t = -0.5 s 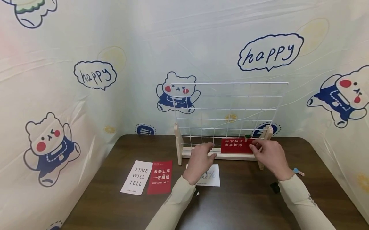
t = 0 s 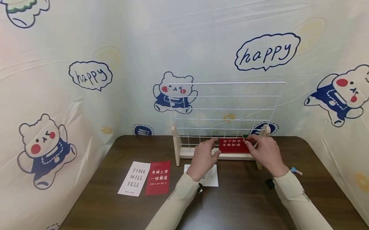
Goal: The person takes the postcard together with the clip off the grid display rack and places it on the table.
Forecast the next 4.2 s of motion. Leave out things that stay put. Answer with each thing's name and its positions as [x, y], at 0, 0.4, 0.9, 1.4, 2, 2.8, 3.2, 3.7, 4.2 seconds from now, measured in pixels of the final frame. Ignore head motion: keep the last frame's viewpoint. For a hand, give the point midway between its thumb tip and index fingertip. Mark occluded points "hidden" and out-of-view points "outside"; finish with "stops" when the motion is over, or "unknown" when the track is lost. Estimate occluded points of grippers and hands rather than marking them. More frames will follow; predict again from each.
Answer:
red postcard with two lines of white Chinese text: [235, 146] [235, 146] [235, 145] [235, 145] [235, 145] [234, 146] [233, 147] [231, 148] [227, 150]
small wooden clip with dark green top: [245, 137] [245, 137] [245, 136] [244, 137] [245, 138] [246, 137] [249, 138] [260, 141] [273, 144]
right hand: [241, 142] [240, 135] [238, 135] [239, 135] [240, 136] [241, 135] [245, 136] [255, 139] [271, 143]

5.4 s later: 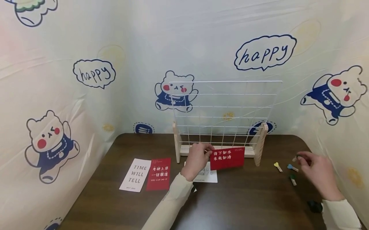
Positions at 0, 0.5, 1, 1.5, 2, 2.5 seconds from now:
red postcard with two lines of white Chinese text: [227, 158] [235, 166] [239, 170] stops
small wooden clip with dark green top: [295, 158] [302, 168] [307, 181] [305, 183] [303, 184] hidden
left hand: [208, 151] [214, 157] [219, 160] stops
right hand: [295, 157] [302, 166] [303, 176] [301, 181] [300, 182] [296, 180]

